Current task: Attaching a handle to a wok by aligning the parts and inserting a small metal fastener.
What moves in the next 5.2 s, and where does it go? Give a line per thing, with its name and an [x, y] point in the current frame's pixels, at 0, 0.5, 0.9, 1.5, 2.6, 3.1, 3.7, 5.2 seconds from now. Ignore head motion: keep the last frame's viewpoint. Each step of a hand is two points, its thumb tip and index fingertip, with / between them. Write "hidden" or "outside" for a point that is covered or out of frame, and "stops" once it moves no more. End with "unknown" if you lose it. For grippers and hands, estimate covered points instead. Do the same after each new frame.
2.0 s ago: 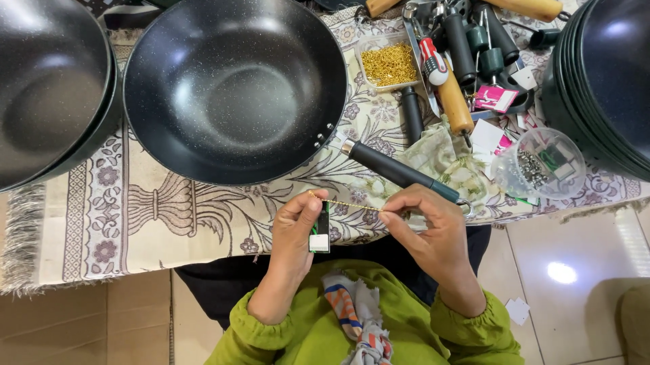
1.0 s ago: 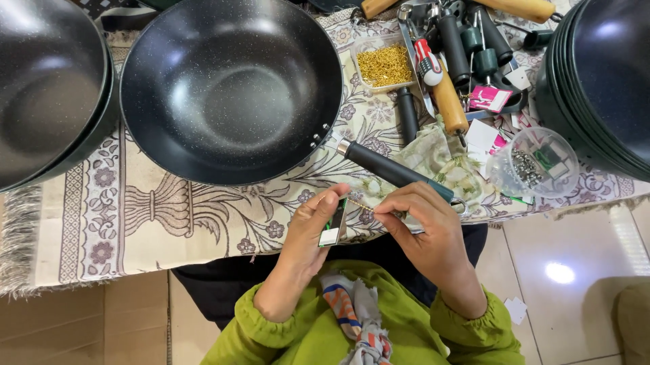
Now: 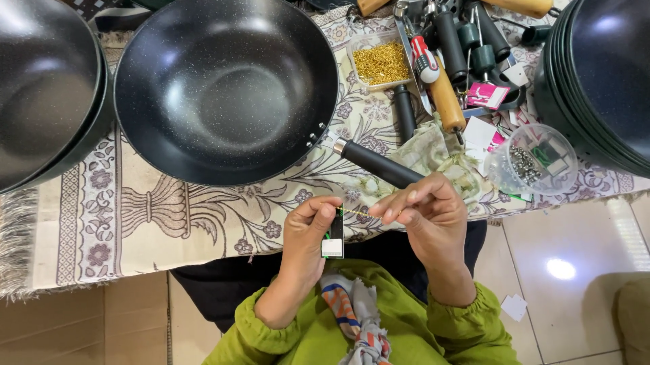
small black, green and white paper tag: [333, 234] [350, 247] [354, 253] hidden [359, 246] [361, 245] [341, 212] [358, 196]
short gold ball chain: [357, 213] [372, 223] [385, 230] [375, 215] [381, 219] [380, 217] [383, 221] [357, 205]
left hand: [334, 201]/[340, 200] [364, 228]/[369, 218] [377, 234]/[380, 225] [368, 215]/[367, 213] [372, 218]/[380, 213] [379, 219]/[384, 213] [342, 190]/[339, 171] [370, 219]/[357, 179]
right hand: [401, 213]/[414, 202] [388, 227]/[411, 215] [382, 228]/[408, 220] [378, 219]/[379, 210] [384, 219]/[396, 214] [383, 222]/[389, 212] [390, 215]/[388, 209] [361, 206]/[358, 195]

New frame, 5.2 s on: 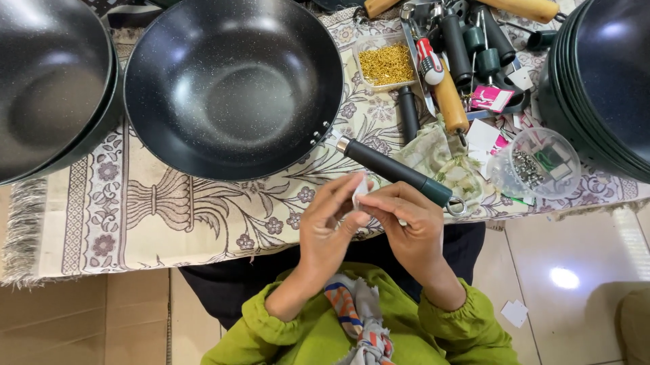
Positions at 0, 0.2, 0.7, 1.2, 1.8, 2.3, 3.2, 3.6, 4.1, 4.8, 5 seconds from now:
small black, green and white paper tag: [361, 193] [354, 192] [352, 200] [352, 199] [357, 185] [354, 187] [356, 190] [362, 196] [362, 204] [366, 212] [366, 213]
short gold ball chain: [360, 202] [362, 195] [362, 195] [366, 189] [364, 191] [364, 193] [364, 198] [362, 200] [370, 199] [369, 205] [370, 205]
left hand: [372, 215]/[361, 176] [350, 197]/[354, 176] [351, 202]/[349, 189] [350, 194]/[341, 176] [358, 193]/[361, 190] [359, 192]/[360, 193] [359, 194]/[361, 199] [357, 196]/[358, 199] [365, 207]/[353, 185] [368, 222]/[362, 198] [372, 224]/[364, 199]
right hand: [363, 203]/[360, 192] [365, 199]/[363, 191] [367, 192]/[359, 192] [372, 192]/[374, 186] [369, 195]/[378, 184] [371, 196]/[376, 185] [369, 197]/[371, 190] [364, 200]/[362, 190] [373, 195]/[372, 195] [372, 201]/[373, 199] [374, 202]/[375, 201]

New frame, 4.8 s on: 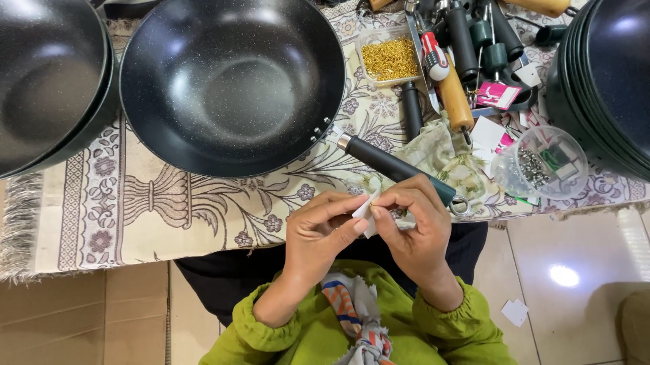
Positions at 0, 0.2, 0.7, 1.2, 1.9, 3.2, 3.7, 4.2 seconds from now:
small black, green and white paper tag: [368, 213] [368, 214] [370, 219] [370, 226] [370, 235] [369, 239] [368, 228] [354, 207]
short gold ball chain: [372, 206] [372, 206] [374, 209] [374, 214] [376, 220] [375, 225] [373, 218] [357, 203]
left hand: [370, 223]/[364, 198] [374, 225]/[366, 199] [379, 227]/[371, 203] [365, 220]/[371, 209] [374, 222]/[373, 218] [377, 228]/[375, 225] [366, 213]/[364, 214] [338, 198]/[338, 198]
right hand: [374, 202]/[376, 199] [376, 203]/[378, 202] [377, 204]/[380, 205] [373, 214]/[378, 213] [373, 224]/[379, 222] [373, 229]/[377, 223] [371, 221]/[372, 207] [378, 203]/[367, 198]

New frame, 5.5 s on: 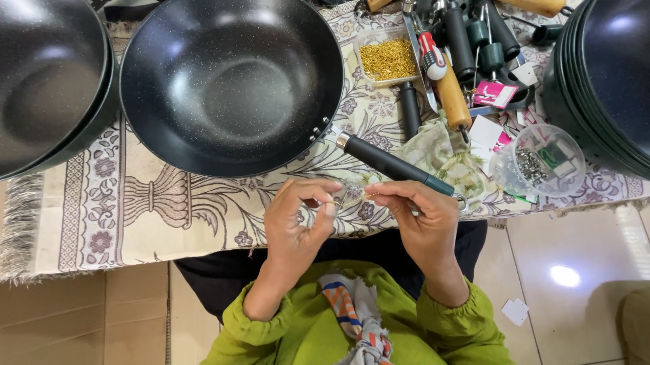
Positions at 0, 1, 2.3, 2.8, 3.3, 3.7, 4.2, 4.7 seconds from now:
small black, green and white paper tag: [327, 209] [347, 215] [371, 222] [376, 240] [373, 244] [375, 238] [374, 223] hidden
short gold ball chain: [350, 199] [355, 207] [372, 210] [374, 218] [377, 221] [378, 213] [378, 208] [371, 209]
left hand: [332, 199]/[332, 202] [344, 202]/[340, 200] [374, 224]/[363, 185] [387, 224]/[389, 230] [383, 215]/[388, 224] [368, 212]/[373, 207] [369, 212]/[369, 200] [358, 201]/[356, 186]
right hand: [376, 193]/[374, 186] [360, 212]/[363, 201] [374, 213]/[377, 201] [377, 219]/[378, 202] [381, 219]/[384, 207] [377, 213]/[385, 210] [379, 210]/[385, 204] [388, 211]/[392, 205]

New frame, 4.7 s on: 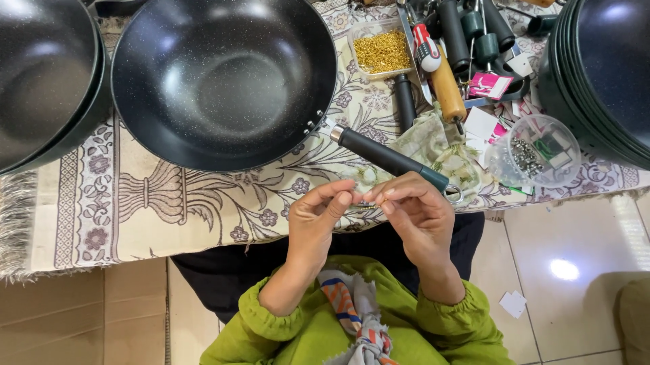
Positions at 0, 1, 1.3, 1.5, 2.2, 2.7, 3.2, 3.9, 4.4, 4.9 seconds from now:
small black, green and white paper tag: hidden hidden hidden [370, 226] [400, 234] [428, 243] [445, 237] [447, 236] [452, 230] [447, 223]
short gold ball chain: [366, 202] [367, 204] [367, 207] [370, 208] [413, 225] [437, 230] [454, 221] [450, 214] [453, 200] [460, 202]
left hand: [352, 194]/[351, 179] [369, 204]/[365, 198] [369, 208]/[365, 206] [375, 214]/[369, 209] [411, 222]/[413, 213] [446, 228]/[448, 220] [461, 218]/[464, 212] [462, 218]/[463, 204] [458, 199]/[460, 188] [473, 196]/[464, 190]
right hand: [382, 203]/[386, 196] [368, 199]/[367, 199] [369, 208]/[367, 207] [375, 212]/[374, 205] [415, 225]/[412, 223] [428, 231]/[425, 226] [443, 221]/[437, 219] [447, 215]/[440, 216] [453, 202]/[443, 202] [451, 197]/[441, 196]

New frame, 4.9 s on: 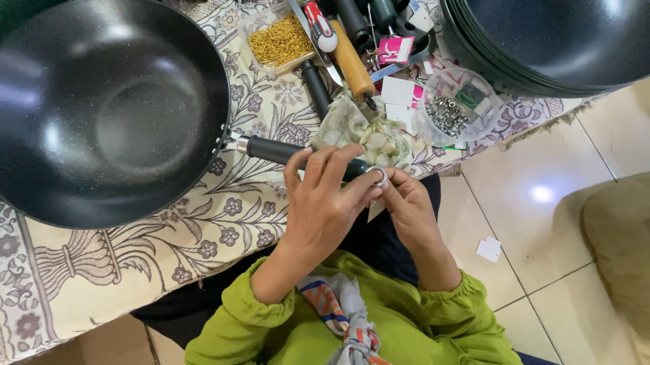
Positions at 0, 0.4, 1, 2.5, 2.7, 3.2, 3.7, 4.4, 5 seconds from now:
small black, green and white paper tag: [376, 209] [372, 210] [386, 194] [388, 199] hidden hidden hidden hidden hidden
short gold ball chain: [383, 184] [384, 183] [387, 180] [392, 176] [391, 176] [395, 177] stops
left hand: [382, 180]/[375, 175] [380, 181]/[375, 180] [388, 184]/[383, 187] [392, 174]/[390, 174] stops
right hand: [380, 178]/[372, 178] [382, 182]/[373, 184] [397, 177]/[388, 174] [394, 176]/[395, 174] [391, 173]/[394, 176] [402, 171]/[405, 174] [402, 173]/[401, 173] [399, 177]/[415, 179] [395, 175]/[415, 182]

